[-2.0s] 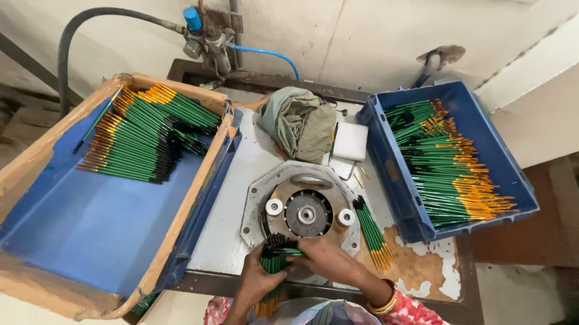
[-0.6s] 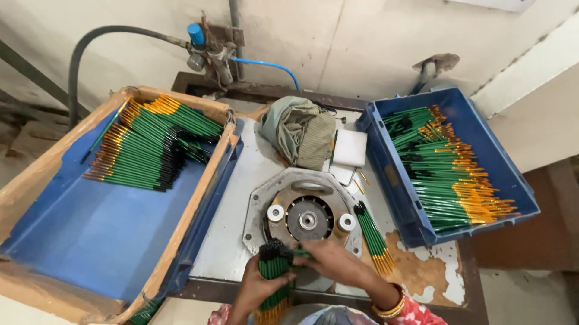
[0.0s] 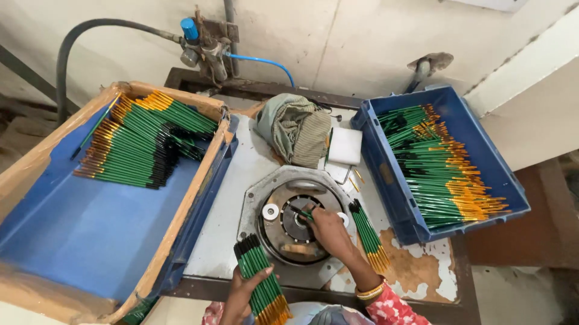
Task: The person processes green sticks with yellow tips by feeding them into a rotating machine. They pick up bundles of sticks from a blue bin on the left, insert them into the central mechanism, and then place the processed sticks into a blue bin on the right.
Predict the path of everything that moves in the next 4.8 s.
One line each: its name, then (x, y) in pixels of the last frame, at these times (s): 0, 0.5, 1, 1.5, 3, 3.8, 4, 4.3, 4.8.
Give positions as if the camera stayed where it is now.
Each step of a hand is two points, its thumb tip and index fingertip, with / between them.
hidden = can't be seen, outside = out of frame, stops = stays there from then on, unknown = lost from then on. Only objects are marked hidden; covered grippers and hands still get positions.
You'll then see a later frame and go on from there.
large bundle of green sticks with yellow tips: (261, 282) (268, 275) (261, 278) (263, 280) (269, 272) (261, 279) (265, 277) (268, 280) (259, 268)
small bunch of green sticks with yellow tips: (309, 218) (310, 228) (310, 216) (311, 224) (316, 207) (309, 216) (312, 213) (312, 216) (336, 219)
left hand: (268, 270)/(265, 263) (281, 266)/(274, 252) (265, 264)/(264, 259) (273, 266)/(268, 260) (282, 266)/(277, 261) (268, 264)/(267, 260) (272, 265)/(270, 260) (280, 268)/(276, 259) (274, 259)/(269, 253)
right hand: (307, 222)/(308, 214) (310, 216)/(313, 211) (315, 224)/(313, 209) (309, 233)/(303, 218) (308, 218)/(315, 206) (311, 224)/(307, 212) (315, 221)/(311, 206) (314, 224)/(315, 204) (320, 227)/(321, 220)

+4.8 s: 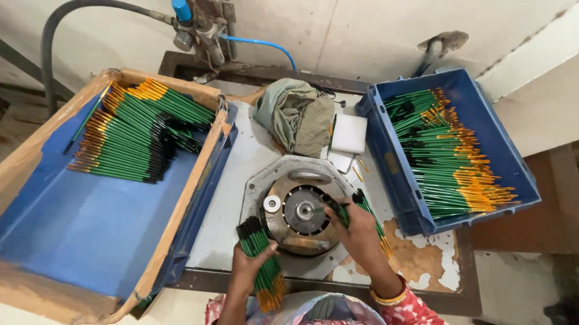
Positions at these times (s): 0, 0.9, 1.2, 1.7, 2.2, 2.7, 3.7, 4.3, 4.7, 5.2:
large bundle of green sticks with yellow tips: (261, 262) (272, 269) (259, 275) (265, 278) stops
small bunch of green sticks with yellow tips: (339, 213) (295, 259) (314, 216) (313, 221) (345, 231) (312, 212) (315, 214) (320, 211) (348, 221) (316, 215)
left hand: (276, 253)/(272, 247) (288, 266)/(280, 246) (272, 257)/(263, 254) (274, 268)/(268, 260) (278, 262)/(274, 257) (274, 267)/(273, 261) (277, 259)/(273, 254) (279, 266)/(276, 257) (277, 256)/(274, 251) (275, 265)/(273, 260)
right hand: (322, 221)/(324, 214) (292, 264)/(289, 243) (327, 224)/(326, 210) (316, 226)/(312, 213) (320, 235)/(323, 225) (314, 222)/(312, 209) (324, 223)/(320, 202) (314, 228)/(317, 206) (328, 222)/(331, 217) (314, 220)/(313, 206)

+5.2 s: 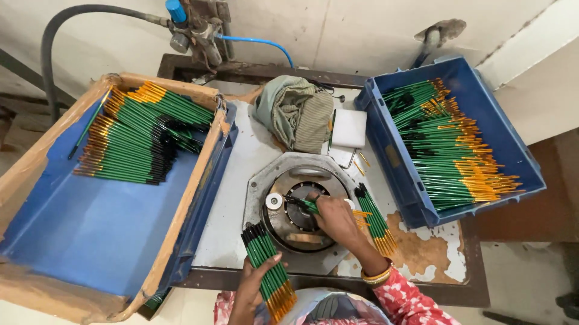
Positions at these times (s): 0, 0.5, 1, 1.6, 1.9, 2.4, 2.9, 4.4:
small bunch of green sticks with yellow tips: (317, 209) (316, 211) (314, 240) (315, 210) (316, 213) (332, 228) (315, 212) (320, 214)
left hand: (277, 260)/(275, 255) (284, 265)/(278, 252) (289, 269)/(281, 252) (272, 259)/(271, 254) (275, 262)/(272, 254) (283, 257)/(279, 247) (276, 256)/(272, 252) (276, 260)/(272, 254)
right hand: (315, 214)/(313, 199) (315, 214)/(315, 197) (303, 257)/(307, 246) (314, 217)/(311, 204) (316, 218)/(314, 201) (306, 244)/(307, 232) (315, 218)/(311, 202) (316, 217)/(314, 199)

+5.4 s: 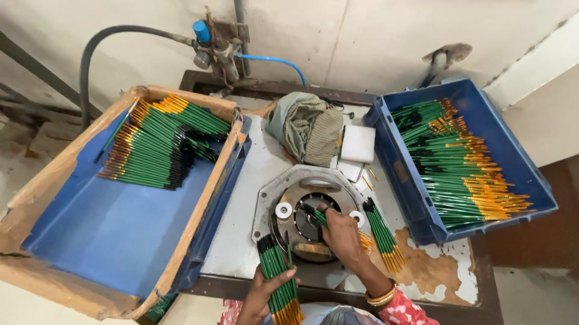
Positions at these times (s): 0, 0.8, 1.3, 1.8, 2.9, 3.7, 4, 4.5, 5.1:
large bundle of green sticks with yellow tips: (279, 282) (277, 281) (270, 282) (276, 287) (265, 287) (297, 282) (274, 279) (278, 285) (284, 283)
small bunch of green sticks with yellow tips: (327, 223) (341, 234) (335, 224) (334, 229) (475, 173) hidden hidden hidden hidden
small bunch of green sticks with yellow tips: hidden hidden hidden hidden hidden (320, 258) (360, 213) (331, 219) (330, 246)
left hand: (289, 272)/(285, 260) (292, 277)/(284, 262) (279, 261)/(273, 255) (286, 274)/(280, 261) (273, 279)/(270, 266) (313, 288)/(308, 272) (284, 276)/(276, 260) (289, 280)/(285, 272) (299, 287)/(296, 276)
right hand: (324, 221)/(321, 207) (325, 230)/(327, 221) (335, 229)/(335, 210) (324, 230)/(324, 216) (447, 173)/(453, 161) (320, 270)/(327, 268) (380, 210)/(377, 210) (322, 222)/(319, 218) (320, 245)/(321, 237)

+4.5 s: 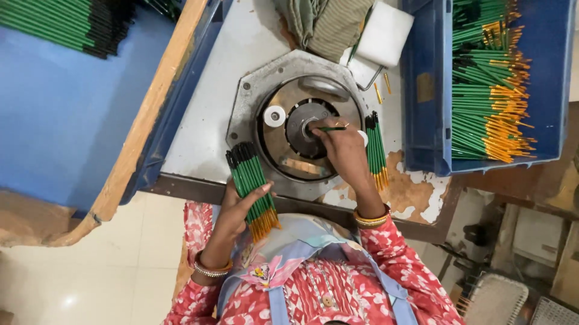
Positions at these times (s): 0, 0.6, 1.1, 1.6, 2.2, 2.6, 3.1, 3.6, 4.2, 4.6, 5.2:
large bundle of green sticks with yellow tips: (252, 190) (260, 192) (254, 194) (254, 194) (254, 185) (255, 188) (261, 192) (257, 186) (275, 197) (268, 193) (206, 170)
small bunch of green sticks with yellow tips: (329, 129) (323, 164) (326, 125) (325, 122) (357, 135) (322, 123) (325, 127) (334, 125) (340, 156) (335, 161) (500, 99)
left hand: (266, 188)/(261, 177) (277, 198)/(274, 185) (266, 185)/(262, 173) (267, 186)/(265, 175) (268, 173)/(264, 162) (265, 181)/(262, 168) (279, 189)/(276, 178) (275, 186)/(269, 179) (293, 197)/(287, 179) (284, 188)/(277, 173) (232, 172)/(219, 141)
right hand: (317, 131)/(315, 126) (311, 160)/(314, 151) (321, 129)/(329, 122) (323, 123)/(334, 128) (359, 136)/(359, 130) (323, 129)/(327, 118) (327, 133)/(324, 119) (325, 125)/(330, 120) (330, 145)/(313, 143) (327, 152)/(316, 156) (471, 101)/(479, 94)

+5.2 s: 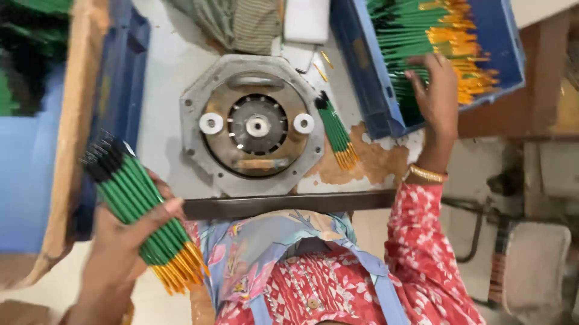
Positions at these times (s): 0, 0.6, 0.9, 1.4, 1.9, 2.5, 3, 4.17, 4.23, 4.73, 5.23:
large bundle of green sticks with yellow tips: (145, 212) outside outside outside outside outside (241, 208) (234, 210) (232, 211) (220, 197) (215, 197)
left hand: (172, 207)/(153, 181) outside outside (2, 121)/outside outside outside (254, 199)/(246, 178) (244, 203)/(239, 183) (241, 201)/(237, 181) (220, 194)/(221, 172) (215, 195)/(223, 176)
right hand: (408, 73)/(412, 64) (417, 92)/(421, 93) (418, 99)/(422, 97) (429, 97)/(431, 94) (435, 91)/(436, 88) (430, 74)/(432, 77) (210, 174)/(203, 156) (231, 191)/(239, 179) (224, 185)/(230, 170) outside unknown

